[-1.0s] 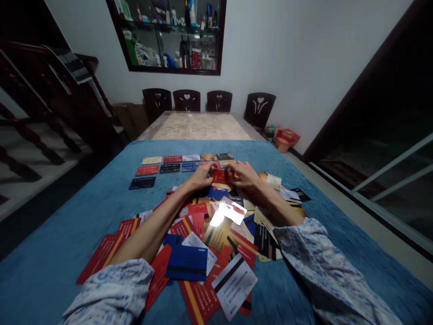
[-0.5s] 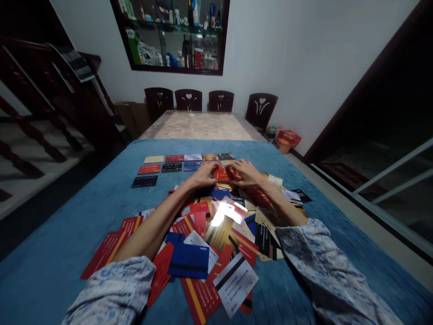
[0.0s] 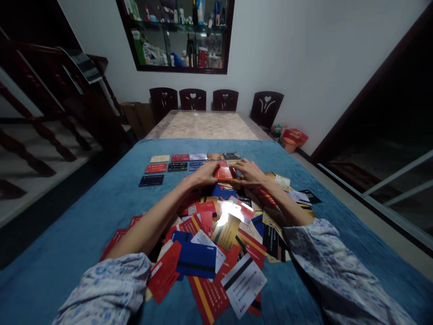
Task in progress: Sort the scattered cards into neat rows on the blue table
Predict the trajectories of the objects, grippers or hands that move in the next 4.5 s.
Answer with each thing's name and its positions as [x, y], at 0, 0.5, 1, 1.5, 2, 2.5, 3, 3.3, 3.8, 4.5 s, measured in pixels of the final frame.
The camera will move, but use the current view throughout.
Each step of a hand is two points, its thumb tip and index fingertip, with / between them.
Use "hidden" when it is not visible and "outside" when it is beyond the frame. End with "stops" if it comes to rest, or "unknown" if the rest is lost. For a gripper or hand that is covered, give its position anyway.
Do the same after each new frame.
orange-red card with gold lettering: [225, 173] [207, 176] [188, 177] [178, 179] stops
left hand: [216, 180]/[220, 172] [199, 182]/[203, 173] [180, 184]/[183, 174] [169, 185]/[173, 178] [168, 185]/[171, 181] [168, 184]/[172, 183] [175, 191]/[178, 190] [180, 203]/[179, 199] [177, 199]/[180, 200] [180, 207]/[180, 202]
right hand: [231, 181]/[229, 169] [214, 183]/[213, 172] [199, 183]/[198, 177] [188, 184]/[188, 180] [187, 184]/[186, 181] [187, 184]/[186, 181] [189, 189]/[185, 186] [190, 201]/[186, 196] [189, 198]/[187, 197] [191, 206]/[189, 199]

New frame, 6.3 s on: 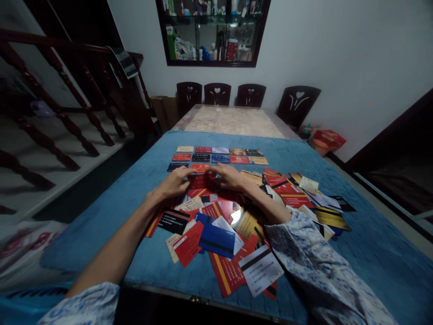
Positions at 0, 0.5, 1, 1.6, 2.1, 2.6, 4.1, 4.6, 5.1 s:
red card with white text: [199, 180] [202, 180] [201, 179] [194, 173] [184, 160] [179, 156] stops
left hand: [188, 181]/[198, 176] [191, 186]/[198, 175] [194, 188]/[198, 174] [188, 180]/[192, 170] [178, 167]/[183, 161] [173, 162]/[178, 158] [176, 162]/[179, 157] [172, 160]/[177, 161] [181, 173]/[185, 178]
right hand: [213, 178]/[205, 174] [212, 186]/[204, 174] [209, 186]/[205, 172] [204, 181]/[204, 171] [192, 168]/[195, 161] [187, 161]/[190, 157] [187, 162]/[188, 156] [194, 160]/[192, 159] [202, 180]/[196, 177]

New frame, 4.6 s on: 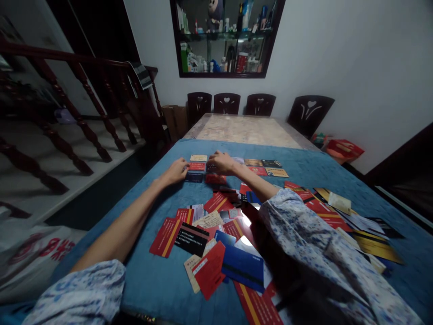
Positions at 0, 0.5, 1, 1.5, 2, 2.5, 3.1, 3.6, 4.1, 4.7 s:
red card with yellow stripe: [216, 203] [216, 203] [216, 203] [217, 200] [218, 200] [218, 199] [216, 191] [217, 188] stops
left hand: [188, 169]/[191, 169] [197, 183]/[200, 188] [206, 192]/[215, 194] [209, 198]/[214, 201] [214, 204]/[216, 203] [217, 202]/[217, 202] [207, 193]/[211, 194] [204, 193]/[211, 184] [205, 193]/[212, 182] [206, 195]/[212, 179]
right hand: [211, 169]/[207, 168] [219, 191]/[213, 188] [226, 200]/[214, 196] [227, 203]/[219, 197] [226, 204]/[218, 195] [225, 200]/[222, 198] [225, 186]/[221, 188] [226, 190]/[218, 184] [225, 192]/[218, 181] [224, 193]/[220, 177]

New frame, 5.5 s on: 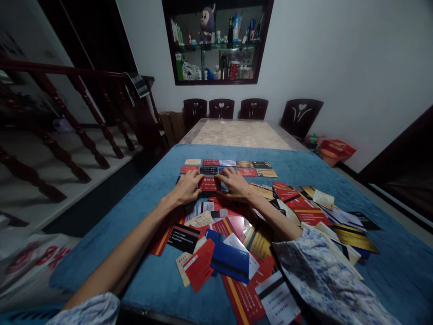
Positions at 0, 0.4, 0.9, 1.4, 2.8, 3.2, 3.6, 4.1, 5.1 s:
red card with yellow stripe: [208, 183] [211, 172] [211, 162] stops
left hand: [199, 190]/[206, 179] [202, 178]/[208, 170] [204, 167]/[207, 164] [202, 163]/[204, 162] [203, 166]/[205, 167] [201, 166]/[203, 167] [200, 165]/[202, 167] [200, 165]/[204, 166] [212, 196]/[218, 191]
right hand: [218, 191]/[215, 178] [220, 179]/[218, 169] [220, 166]/[219, 162] [216, 164]/[216, 160] [217, 166]/[217, 164] [216, 166]/[217, 165] [217, 166]/[217, 165] [216, 164]/[215, 158] [226, 189]/[222, 185]

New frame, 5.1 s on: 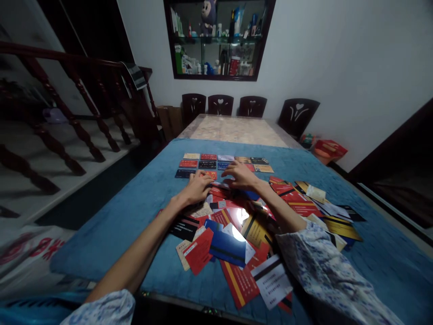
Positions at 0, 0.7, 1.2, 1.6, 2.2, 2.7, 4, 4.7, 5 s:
red card with black stripe: [218, 193] [215, 192] [215, 192] [215, 190] [212, 181] stops
left hand: [210, 189]/[217, 184] [214, 194]/[216, 192] [215, 193]/[217, 193] [212, 188]/[212, 191] [200, 182]/[207, 182] [202, 179]/[206, 181] [198, 181]/[204, 172] [199, 186]/[206, 180] [200, 186]/[206, 178]
right hand: [224, 182]/[221, 178] [221, 199]/[221, 192] [221, 195]/[220, 192] [221, 190]/[219, 190] [223, 186]/[221, 185] [222, 187]/[218, 185] [220, 180]/[216, 179] [219, 184]/[215, 177] [220, 186]/[215, 176]

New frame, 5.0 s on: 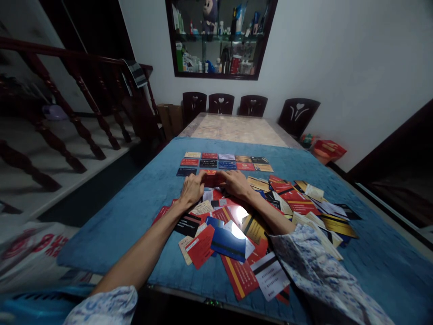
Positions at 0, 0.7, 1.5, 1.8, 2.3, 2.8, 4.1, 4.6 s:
red card with black stripe: [212, 181] [212, 179] [211, 174] [212, 167] [210, 156] stops
left hand: [201, 184]/[207, 177] [203, 184]/[207, 172] [203, 180]/[208, 170] [202, 172]/[208, 165] [203, 161]/[206, 157] [203, 157]/[205, 155] stops
right hand: [221, 184]/[216, 174] [220, 186]/[215, 171] [219, 182]/[219, 172] [219, 174]/[219, 165] [217, 162]/[217, 158] [216, 158]/[215, 155] [216, 160]/[214, 159] [217, 157]/[215, 154]

